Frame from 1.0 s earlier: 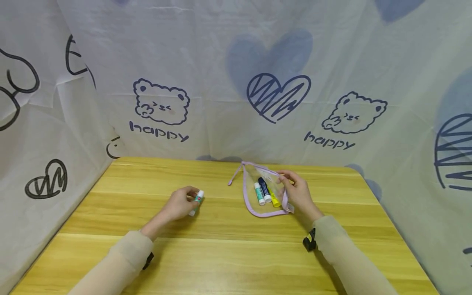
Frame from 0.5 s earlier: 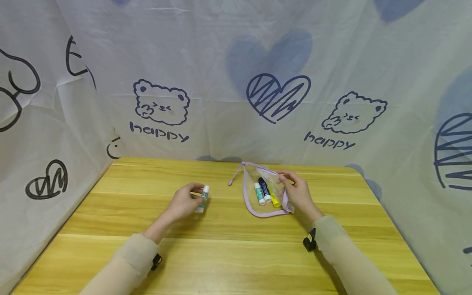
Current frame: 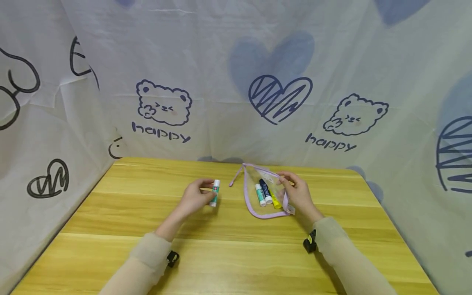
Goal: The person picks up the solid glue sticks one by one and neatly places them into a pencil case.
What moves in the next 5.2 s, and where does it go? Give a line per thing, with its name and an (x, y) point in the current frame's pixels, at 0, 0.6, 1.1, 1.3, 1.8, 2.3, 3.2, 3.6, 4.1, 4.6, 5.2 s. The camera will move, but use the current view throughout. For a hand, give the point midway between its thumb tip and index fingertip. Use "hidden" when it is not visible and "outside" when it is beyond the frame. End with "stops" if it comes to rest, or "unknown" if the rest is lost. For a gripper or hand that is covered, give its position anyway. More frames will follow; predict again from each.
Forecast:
white and green glue stick: (215, 193) (226, 190) (235, 189) (238, 188) (244, 189) (248, 192) (254, 196) stops
left hand: (215, 185) (225, 183) (233, 181) (235, 181) (243, 182) (247, 186) (251, 189) (253, 194) (255, 195) (255, 195) (248, 186)
right hand: (275, 174) (275, 174) (275, 174) (275, 175) (275, 174) (275, 174) (276, 175) (275, 174) (276, 175) (275, 177) (265, 183)

